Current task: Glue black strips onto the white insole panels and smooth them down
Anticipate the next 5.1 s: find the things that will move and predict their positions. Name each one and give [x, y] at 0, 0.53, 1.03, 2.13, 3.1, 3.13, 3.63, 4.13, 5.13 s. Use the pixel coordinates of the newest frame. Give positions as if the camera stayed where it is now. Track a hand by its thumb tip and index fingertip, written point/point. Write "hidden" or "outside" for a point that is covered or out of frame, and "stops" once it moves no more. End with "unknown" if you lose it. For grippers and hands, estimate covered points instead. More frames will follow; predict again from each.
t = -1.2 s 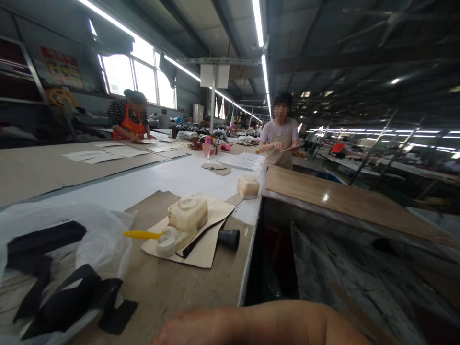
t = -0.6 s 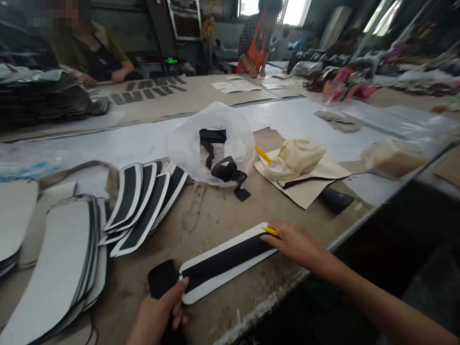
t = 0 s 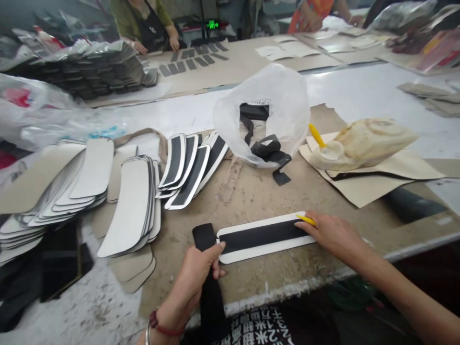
white insole panel: [266, 238] [265, 239] [265, 239] [267, 241] [270, 251] [270, 252] [263, 256] [266, 255] [272, 246]
short black strip: [264, 236] [263, 236] [264, 236] [266, 237] [267, 248] [267, 248] [262, 252] [265, 250] [270, 243]
long folded black fabric band: [206, 244] [206, 243] [207, 242] [207, 242] [187, 257] [187, 258] [189, 259] [193, 257] [184, 254]
yellow-handled glue brush: [308, 221] [306, 219] [305, 218] [331, 216] [351, 238] [352, 238] [339, 232] [339, 230] [350, 227]
left hand: [226, 241]/[216, 267] [228, 242]/[218, 266] [229, 242]/[218, 268] [230, 242]/[218, 268] [212, 259]/[197, 286] [211, 259]/[197, 285] [217, 259]/[205, 293] [222, 260]/[210, 296] [209, 257]/[198, 283]
right hand: [299, 223]/[305, 224] [299, 221]/[303, 223] [299, 220]/[301, 222] [315, 212]/[321, 224] [320, 228]/[337, 242] [320, 228]/[337, 242] [312, 231]/[327, 242] [313, 229]/[326, 240] [322, 222]/[335, 236]

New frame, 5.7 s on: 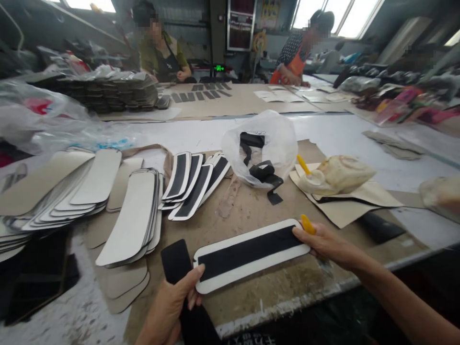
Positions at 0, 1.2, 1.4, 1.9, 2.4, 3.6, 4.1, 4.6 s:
long folded black fabric band: [177, 264] [192, 265] [193, 265] [183, 269] [175, 270] [189, 264] stops
yellow-handled glue brush: [310, 229] [311, 253] [311, 253] [308, 230] [308, 231] [295, 254] stops
left hand: [203, 264]/[189, 296] [216, 265]/[205, 302] [216, 264]/[206, 303] [205, 272]/[192, 304] [201, 269]/[185, 306] [215, 264]/[200, 292] stops
right hand: [291, 229]/[303, 243] [293, 245]/[277, 233] [289, 248]/[272, 238] [288, 225]/[288, 237] [285, 230]/[298, 243] [284, 248]/[270, 239] [273, 256]/[261, 248] [276, 251]/[266, 244]

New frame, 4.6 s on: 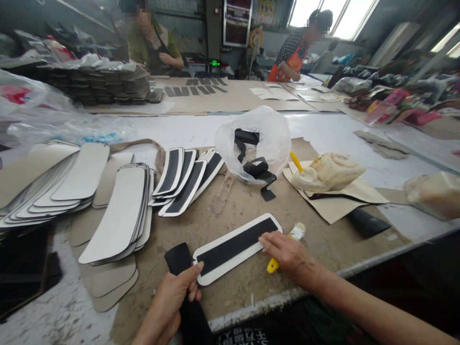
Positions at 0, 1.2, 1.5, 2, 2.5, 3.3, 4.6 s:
long folded black fabric band: [179, 261] [182, 260] [183, 257] [184, 256] [186, 254] [186, 254] [190, 253]
yellow-handled glue brush: [286, 249] [303, 225] [290, 220] [283, 223] [283, 221] [292, 224] [292, 222]
left hand: [204, 260]/[190, 288] [204, 262]/[196, 293] [207, 259]/[197, 291] [206, 258]/[196, 292] [207, 257]/[197, 290] [208, 256]/[197, 290] [213, 256]/[200, 289]
right hand: [267, 245]/[258, 239] [284, 227]/[283, 217] [279, 224]/[277, 216] [279, 226]/[272, 215] [278, 225]/[271, 213] [276, 220]/[270, 213] [274, 222]/[269, 215]

